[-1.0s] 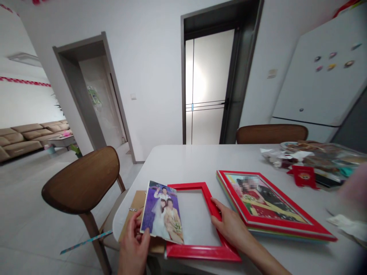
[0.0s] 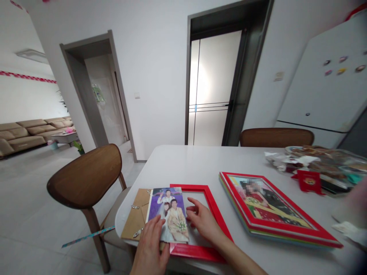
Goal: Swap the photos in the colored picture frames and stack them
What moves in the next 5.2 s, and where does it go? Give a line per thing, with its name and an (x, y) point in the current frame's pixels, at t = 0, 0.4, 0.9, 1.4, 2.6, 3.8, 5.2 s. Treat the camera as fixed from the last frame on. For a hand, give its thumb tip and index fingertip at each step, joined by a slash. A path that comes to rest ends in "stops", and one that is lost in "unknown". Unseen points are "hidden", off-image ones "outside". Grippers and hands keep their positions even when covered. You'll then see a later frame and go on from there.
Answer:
purple wedding photo with cream back: (167, 215) (166, 206) (197, 211) (198, 214) (200, 202) hidden hidden
brown backing board with clips: (138, 215) (138, 215) (138, 215) (138, 215) (179, 210) (202, 214) (197, 213)
left hand: (162, 243)/(166, 221) (162, 230)/(170, 209) (177, 215)/(169, 202) (186, 244)/(187, 222) (167, 235)/(163, 214) (198, 260)/(193, 244) (197, 262)/(192, 244)
right hand: (187, 212)/(186, 198) (179, 201)/(182, 184) (209, 202)/(200, 193) (207, 201)/(199, 196) (193, 236)/(184, 216) (216, 213)/(212, 214) (186, 211)/(180, 211)

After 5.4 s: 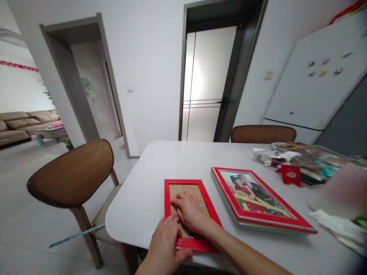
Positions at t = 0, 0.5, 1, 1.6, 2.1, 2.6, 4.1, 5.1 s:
red picture frame (purple wedding photo): (190, 213) (190, 212) (186, 196) (263, 187) (255, 189) (181, 163) (178, 161) (200, 229)
purple wedding photo with cream back: hidden hidden hidden (260, 186) (253, 189) (180, 163) (177, 161) hidden
brown backing board with clips: (189, 211) (187, 211) (184, 194) hidden hidden hidden hidden (200, 229)
red picture frame (couple in red and black): (254, 196) (254, 196) (254, 196) (254, 196) (263, 219) (181, 181) (179, 165) (179, 165)
lime green picture frame: (251, 223) (251, 223) (251, 223) (251, 223) (252, 223) (180, 185) (181, 182) (181, 182)
light blue picture frame: (268, 230) (268, 230) (268, 230) (268, 230) (264, 226) (181, 186) hidden (180, 183)
left hand: (189, 256)/(184, 238) (189, 258)/(183, 224) (179, 223)/(177, 223) (254, 199)/(235, 183) (241, 201)/(230, 192) (167, 168)/(167, 168) (167, 163)/(177, 183) unknown
right hand: (178, 206)/(172, 205) (183, 183)/(183, 184) (199, 198)/(188, 201) (274, 184)/(268, 180) (280, 196)/(268, 197) (193, 165)/(187, 166) (180, 166)/(181, 175) (218, 213)/(209, 195)

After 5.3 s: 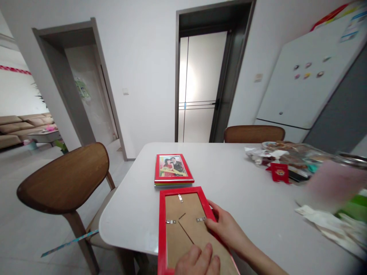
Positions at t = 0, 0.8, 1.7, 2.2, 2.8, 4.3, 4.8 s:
red picture frame (purple wedding photo): (188, 231) (189, 233) (187, 233) (186, 232) (187, 232) (189, 234) (202, 233)
purple wedding photo with cream back: hidden hidden hidden hidden hidden (189, 232) (197, 223)
brown backing board with clips: (188, 231) (186, 232) (186, 232) (186, 232) (185, 230) (137, 228) (137, 228)
right hand: (207, 219)/(199, 200) (203, 216)/(197, 213) (180, 202)/(178, 199) (201, 260)/(187, 251) (193, 237)/(184, 223) (209, 222)/(205, 199) (209, 208)/(210, 188)

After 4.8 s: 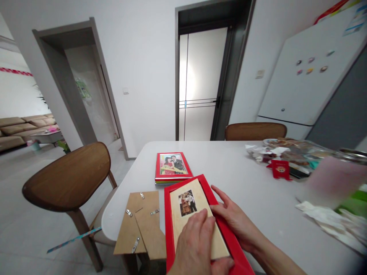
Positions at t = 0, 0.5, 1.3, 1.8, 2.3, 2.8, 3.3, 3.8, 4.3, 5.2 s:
red picture frame (purple wedding photo): (201, 228) (204, 225) (202, 225) (202, 225) (202, 225) (202, 225) (202, 225) (202, 225) (202, 225) (199, 220)
purple wedding photo with cream back: (196, 218) (164, 222) (165, 219) (180, 208) (205, 220) (203, 221) (246, 201) stops
brown backing board with clips: (140, 223) (140, 223) (140, 223) (140, 223) (140, 223) (140, 223) (141, 222) (175, 215) (197, 214) (197, 215)
left hand: (227, 267)/(215, 220) (148, 234)/(146, 219) (166, 253)/(174, 224) (165, 214)/(165, 202) (191, 254)/(194, 228) (196, 261)/(200, 236) (121, 249)/(130, 224) (165, 250)/(169, 225) (197, 253)/(192, 230) (201, 274)/(194, 248)
right hand: (208, 204)/(210, 185) (218, 205)/(215, 194) (183, 216)/(179, 197) (193, 202)/(187, 197) (213, 205)/(202, 194) (210, 203)/(211, 205) (168, 230)/(166, 213) (196, 246)/(187, 221) (217, 243)/(209, 226) (212, 226)/(203, 220)

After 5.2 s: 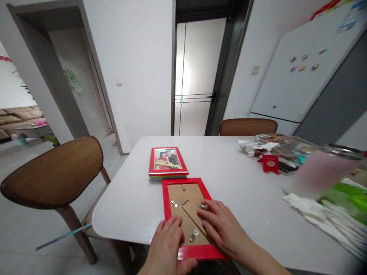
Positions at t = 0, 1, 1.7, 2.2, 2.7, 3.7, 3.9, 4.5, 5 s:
red picture frame (purple wedding photo): (191, 215) (189, 216) (190, 216) (191, 216) (216, 196) (236, 196) stops
brown backing board with clips: (190, 213) (188, 213) (188, 215) (189, 215) (218, 196) hidden hidden hidden hidden
red picture frame (couple in red and black): (167, 160) (167, 160) (167, 160) (167, 160) (167, 160) (167, 160) (166, 159) (177, 186) (182, 220)
left hand: (193, 266)/(186, 242) (190, 269)/(184, 246) (190, 270)/(184, 245) (199, 263)/(191, 237) (227, 243)/(204, 211) (181, 192)/(175, 184) (167, 187)/(163, 184) (182, 216)/(175, 198) (198, 259)/(209, 238)
right hand: (204, 220)/(195, 214) (176, 208)/(174, 211) (182, 185)/(182, 188) (194, 180)/(192, 181) (217, 205)/(209, 199) (194, 180)/(191, 170) (169, 176)/(165, 167) (189, 200)/(185, 179) (201, 216)/(196, 198)

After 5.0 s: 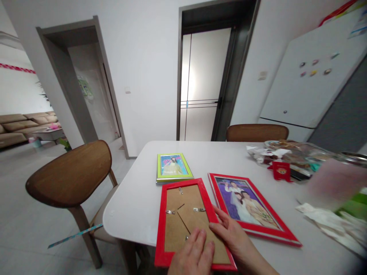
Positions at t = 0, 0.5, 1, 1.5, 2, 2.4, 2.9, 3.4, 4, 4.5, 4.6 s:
brown backing board with clips: (190, 222) (187, 224) (184, 223) (184, 223) (184, 223) (184, 223) (184, 223) (183, 220) (138, 215) (136, 215) (130, 214)
left hand: (207, 264)/(217, 243) (168, 229)/(165, 207) (163, 224)/(164, 207) (162, 225)/(162, 207) (162, 227)/(162, 207) (162, 227)/(163, 207) (163, 227)/(163, 207) (165, 224)/(162, 207) (128, 207)/(128, 208) (139, 208)/(136, 195) (158, 217)/(154, 198)
right hand: (209, 220)/(203, 203) (206, 221)/(202, 211) (200, 213)/(196, 214) (179, 211)/(175, 210) (174, 199)/(174, 201) (177, 198)/(173, 192) (184, 244)/(180, 242) (191, 227)/(184, 211) (203, 211)/(201, 197) (206, 206)/(205, 187) (206, 203)/(205, 185)

